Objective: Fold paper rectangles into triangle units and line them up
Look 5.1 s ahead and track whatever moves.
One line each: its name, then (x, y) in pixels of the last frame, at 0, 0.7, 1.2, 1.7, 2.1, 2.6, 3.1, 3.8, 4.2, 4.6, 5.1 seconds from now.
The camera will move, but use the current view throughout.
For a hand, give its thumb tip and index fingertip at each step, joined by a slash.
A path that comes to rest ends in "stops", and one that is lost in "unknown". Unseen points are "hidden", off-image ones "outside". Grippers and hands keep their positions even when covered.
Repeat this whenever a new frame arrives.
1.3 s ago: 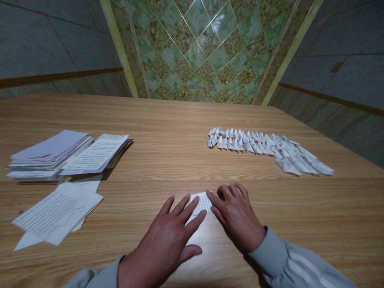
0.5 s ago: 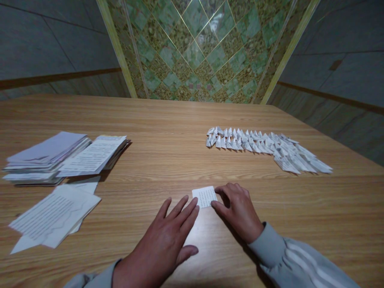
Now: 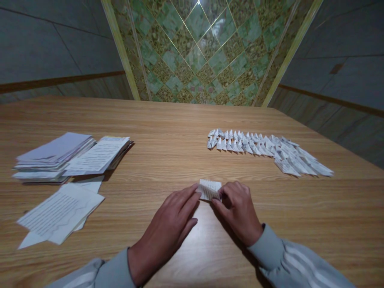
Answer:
small printed paper piece: (209, 190) (204, 205) (208, 205) (207, 201) (207, 200) (206, 200) (208, 199) (207, 198) (211, 196) (206, 199) (210, 210)
left hand: (194, 217)/(202, 196) (198, 212)/(203, 214) (206, 221)/(204, 220) (200, 210)/(197, 214) (199, 208)/(196, 212) (199, 209)/(195, 209) (208, 217)/(206, 214) (205, 210)/(204, 210) (201, 204)/(202, 202) (202, 207)/(201, 211) (204, 213)/(204, 215)
right hand: (215, 198)/(219, 200) (215, 212)/(218, 210) (223, 207)/(213, 210) (212, 210)/(217, 213) (210, 209)/(215, 211) (212, 209)/(214, 208) (216, 210)/(215, 208) (207, 207)/(214, 212) (209, 202)/(217, 207) (205, 208)/(213, 213) (214, 210)/(214, 214)

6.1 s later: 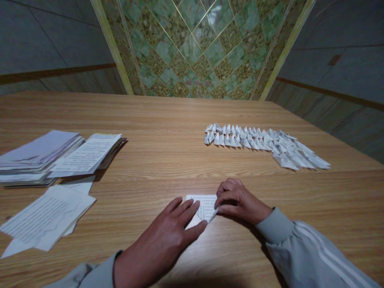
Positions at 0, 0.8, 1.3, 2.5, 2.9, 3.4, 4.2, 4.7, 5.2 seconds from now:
left hand: (195, 232)/(207, 224) (192, 241)/(209, 229) (190, 244)/(210, 220) (194, 248)/(212, 228) (195, 249)/(214, 225) (195, 267)/(209, 223) (207, 270)/(222, 228) (206, 265)/(222, 227) (208, 265)/(223, 227)
right hand: (215, 212)/(215, 208) (210, 206)/(215, 205) (209, 206)/(213, 205) (219, 195)/(214, 180) (208, 206)/(205, 207) (216, 207)/(212, 203) (218, 205)/(216, 202) (220, 201)/(221, 201) (217, 203)/(217, 201)

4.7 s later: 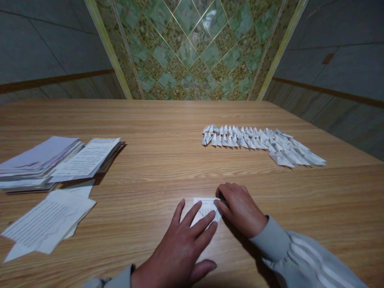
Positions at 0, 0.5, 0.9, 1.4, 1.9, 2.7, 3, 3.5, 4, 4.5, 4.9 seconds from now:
small printed paper piece: (206, 210) (207, 208) (209, 209) (206, 211) (204, 219) (204, 219) (203, 218) (203, 217) (205, 217) (202, 217) (202, 221)
left hand: (206, 264)/(220, 226) (207, 264)/(221, 226) (207, 264)/(220, 227) (212, 249)/(216, 229) (199, 213)/(201, 209) (200, 218)/(203, 215) (199, 221)/(204, 214) (179, 224)/(191, 215) (190, 213)/(197, 209) (196, 216)/(198, 204) (198, 217)/(197, 210)
right hand: (218, 201)/(219, 200) (215, 203)/(215, 201) (220, 202)/(216, 201) (212, 206)/(212, 206) (206, 209)/(207, 209) (210, 215)/(213, 219) (210, 221)/(207, 221) (219, 219)/(220, 224) (215, 215)/(220, 221) (208, 217)/(209, 206) (209, 220)/(211, 213)

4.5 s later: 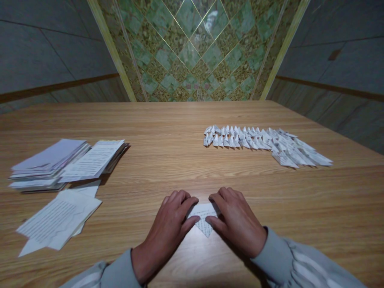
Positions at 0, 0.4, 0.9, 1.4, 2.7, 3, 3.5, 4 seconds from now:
small printed paper piece: (204, 218) (203, 221) (204, 222) (202, 203) (202, 200) stops
left hand: (197, 216)/(200, 205) (199, 217)/(199, 211) (201, 217)/(202, 203) (198, 213)/(197, 210) (192, 204)/(188, 206) unknown
right hand: (209, 217)/(211, 207) (211, 221)/(213, 214) (208, 219)/(211, 215) (205, 202)/(208, 207) (213, 202)/(216, 203) (213, 200)/(216, 204) (214, 201)/(218, 201) (212, 203)/(210, 204)

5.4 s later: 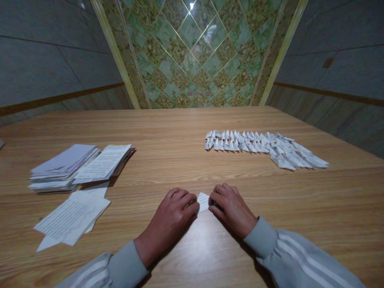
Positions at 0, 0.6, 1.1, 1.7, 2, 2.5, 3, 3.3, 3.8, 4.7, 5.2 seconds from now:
small printed paper piece: (203, 202) (203, 201) (203, 204) (201, 205) (200, 199) (196, 200) (197, 198) (197, 198) (203, 201) (199, 208) (198, 206)
left hand: (196, 212)/(199, 210) (196, 205)/(200, 207) (199, 203)/(198, 207) (192, 199)/(193, 206) (190, 194)/(191, 192) (202, 204)/(200, 201) (202, 203)/(200, 199) (203, 204)/(200, 202) (205, 208)/(200, 203) (195, 204)/(198, 199) (193, 203)/(196, 204)
right hand: (210, 207)/(211, 206) (207, 206)/(208, 203) (205, 203)/(210, 205) (222, 186)/(217, 187) (206, 203)/(205, 212) (198, 214)/(191, 194) (202, 208)/(193, 195) (203, 207)/(197, 193) (209, 204)/(201, 189) (207, 207)/(198, 205) (207, 207)/(199, 208)

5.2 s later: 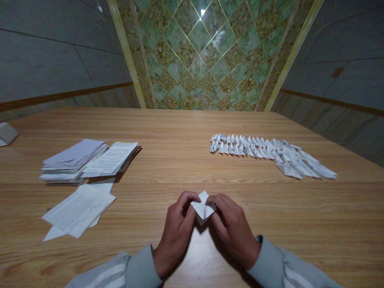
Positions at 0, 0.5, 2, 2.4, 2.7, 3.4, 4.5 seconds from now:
small printed paper piece: (203, 208) (206, 216) (207, 215) (208, 214) (208, 213) (214, 205) (213, 209)
left hand: (197, 204)/(201, 206) (200, 212)/(206, 219) (204, 208)/(206, 209) (204, 205)/(203, 210) (202, 204)/(201, 210) (206, 212)/(205, 211) (207, 215)/(207, 203)
right hand: (212, 210)/(204, 210) (213, 203)/(213, 202) (212, 203)/(213, 212) (212, 203)/(214, 213) (212, 203)/(214, 213) (219, 194)/(219, 203) (210, 207)/(214, 208)

